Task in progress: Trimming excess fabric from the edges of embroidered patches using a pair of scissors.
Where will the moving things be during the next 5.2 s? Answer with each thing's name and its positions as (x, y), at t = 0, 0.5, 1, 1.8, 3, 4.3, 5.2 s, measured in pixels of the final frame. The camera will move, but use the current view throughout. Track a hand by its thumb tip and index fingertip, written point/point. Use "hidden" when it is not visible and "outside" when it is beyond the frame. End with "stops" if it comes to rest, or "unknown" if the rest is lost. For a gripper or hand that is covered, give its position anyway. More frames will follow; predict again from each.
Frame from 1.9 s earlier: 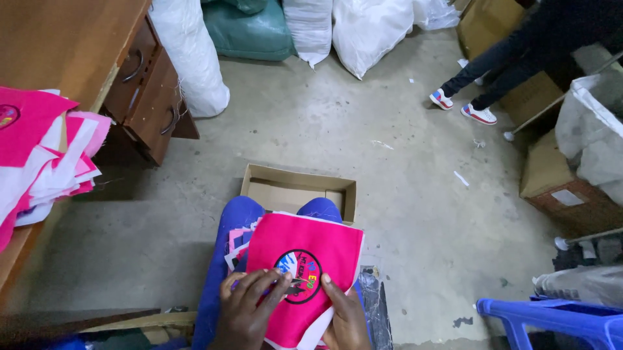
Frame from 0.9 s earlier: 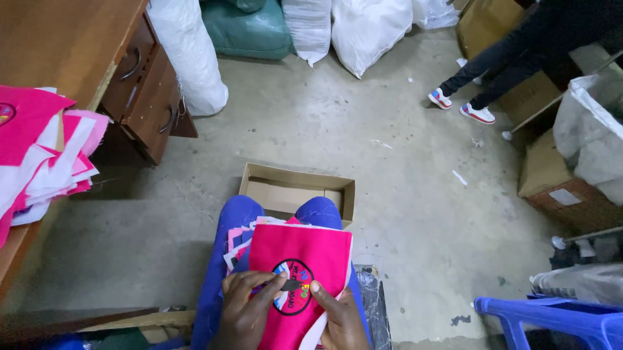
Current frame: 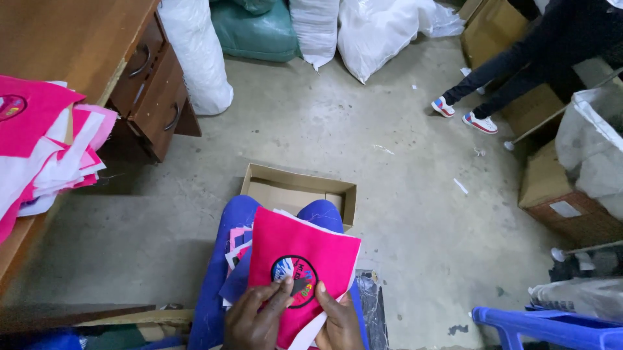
small thread snips with purple handles: (295, 288) (288, 282) (287, 286) (287, 284) (287, 282) (290, 282) (282, 278)
left hand: (288, 300)/(289, 281) (281, 294)/(282, 279) (279, 298)/(281, 278) (282, 293)/(280, 277) (283, 293)/(280, 278) (286, 296)/(283, 276) (279, 293)/(276, 270)
right hand: (319, 286)/(317, 263) (318, 290)/(319, 262) (324, 289)/(319, 265) (321, 293)/(320, 269) (322, 291)/(318, 265) (325, 295)/(322, 268) (332, 282)/(313, 269)

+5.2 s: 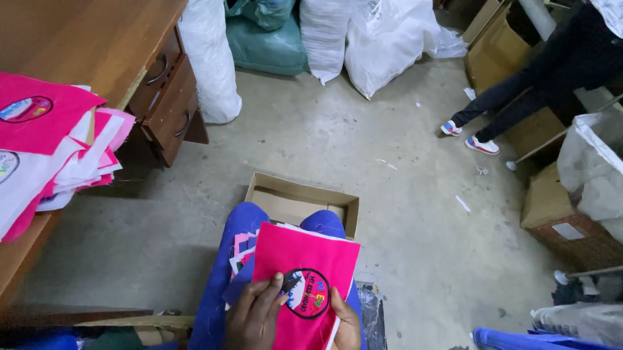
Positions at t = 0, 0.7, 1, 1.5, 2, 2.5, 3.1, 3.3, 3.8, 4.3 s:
pink fabric piece with embroidered oval patch: (306, 291) (305, 297) (305, 297) (305, 299) (304, 300) (301, 305) (298, 307) (299, 304) (299, 304) (293, 307)
left hand: (283, 300)/(281, 277) (282, 297)/(285, 278) (280, 298)/(281, 276) (278, 301)/(286, 277) (273, 305)/(283, 278) (271, 305)/(284, 280) (271, 301)/(284, 280) stops
right hand: (334, 293)/(315, 279) (332, 298)/(312, 288) (334, 297)/(318, 283) (336, 294)/(316, 279) (336, 293)/(317, 281) (334, 295)/(316, 281) (329, 295)/(315, 280) (331, 295)/(315, 279) (329, 295)/(313, 282) (323, 301)/(314, 283)

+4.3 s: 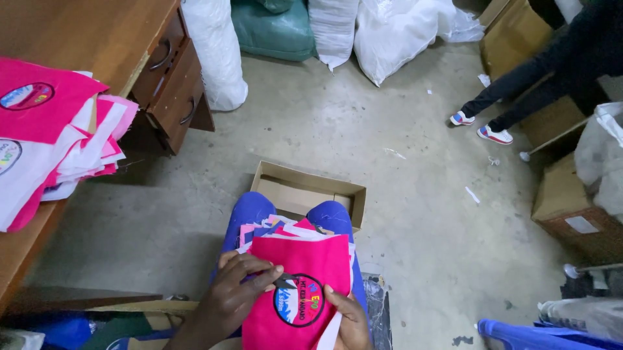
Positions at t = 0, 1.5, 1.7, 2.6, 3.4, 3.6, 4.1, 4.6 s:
pink fabric piece with embroidered oval patch: (298, 297) (310, 290) stops
small thread snips with purple handles: (281, 282) (295, 288) (296, 289) (294, 287) (294, 285) stops
left hand: (272, 289)/(282, 270) (285, 301)/(290, 278) (287, 302)/(293, 278) (287, 296)/(291, 277) (284, 297)/(289, 275) (283, 297)/(291, 275) (284, 296)/(291, 275) (286, 291)/(290, 275)

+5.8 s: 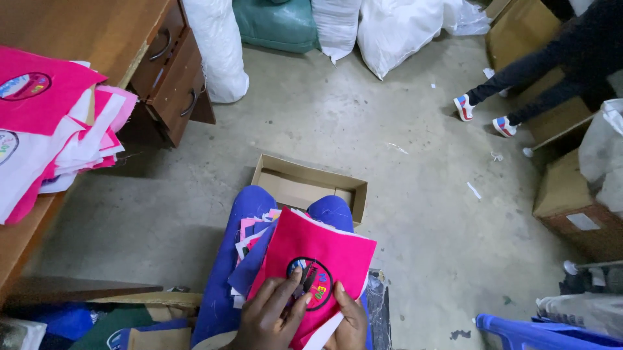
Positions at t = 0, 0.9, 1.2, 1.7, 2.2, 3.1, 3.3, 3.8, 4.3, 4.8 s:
pink fabric piece with embroidered oval patch: (311, 280) (323, 272) (323, 271) (311, 282) (310, 284) (306, 286) (308, 288) (301, 282) (304, 273) (306, 280)
small thread snips with purple handles: (303, 284) (298, 291) (301, 292) (288, 275) (290, 279) (302, 290) (302, 298) hidden hidden hidden
left hand: (305, 299)/(297, 273) (287, 302)/(297, 278) (289, 307)/(300, 284) (282, 284)/(285, 265) (284, 288)/(287, 269) (287, 300)/(297, 280) (290, 305)/(301, 285) (293, 316)/(303, 315) (294, 273)/(306, 259) (217, 232)/(218, 214)
right hand: (339, 287)/(324, 271) (358, 271)/(331, 259) (359, 268)/(331, 257) (347, 273)/(320, 264) (346, 272)/(316, 265) (335, 276)/(329, 268) (335, 276)/(329, 268) (335, 273)/(330, 258) (339, 266)/(326, 264) (343, 265)/(327, 260)

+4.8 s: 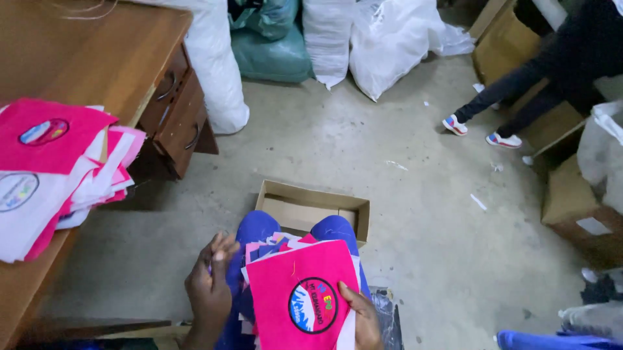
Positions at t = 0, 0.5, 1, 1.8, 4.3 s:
small thread snips with purple handles: hidden (272, 302) (283, 291) (259, 279) hidden
left hand: (221, 255)/(221, 238) (292, 292)/(291, 285) (297, 300)/(291, 270) (251, 286)/(261, 267) (238, 260)/(220, 299)

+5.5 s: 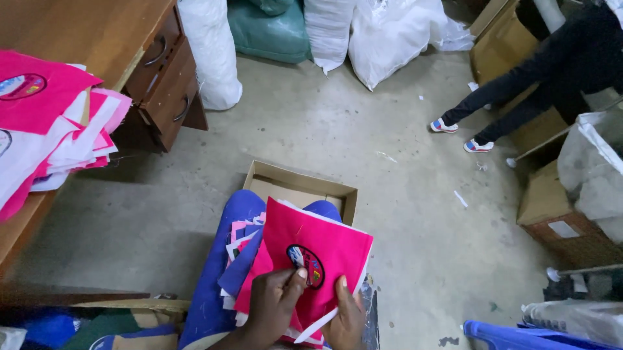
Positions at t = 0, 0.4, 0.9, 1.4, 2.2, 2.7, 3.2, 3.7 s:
left hand: (303, 275)/(303, 293) (297, 270)/(301, 290) (285, 264)/(291, 285) (282, 255)/(285, 279) (282, 253)/(281, 275) (287, 258)/(286, 277) (294, 266)/(289, 288) (300, 272)/(293, 292)

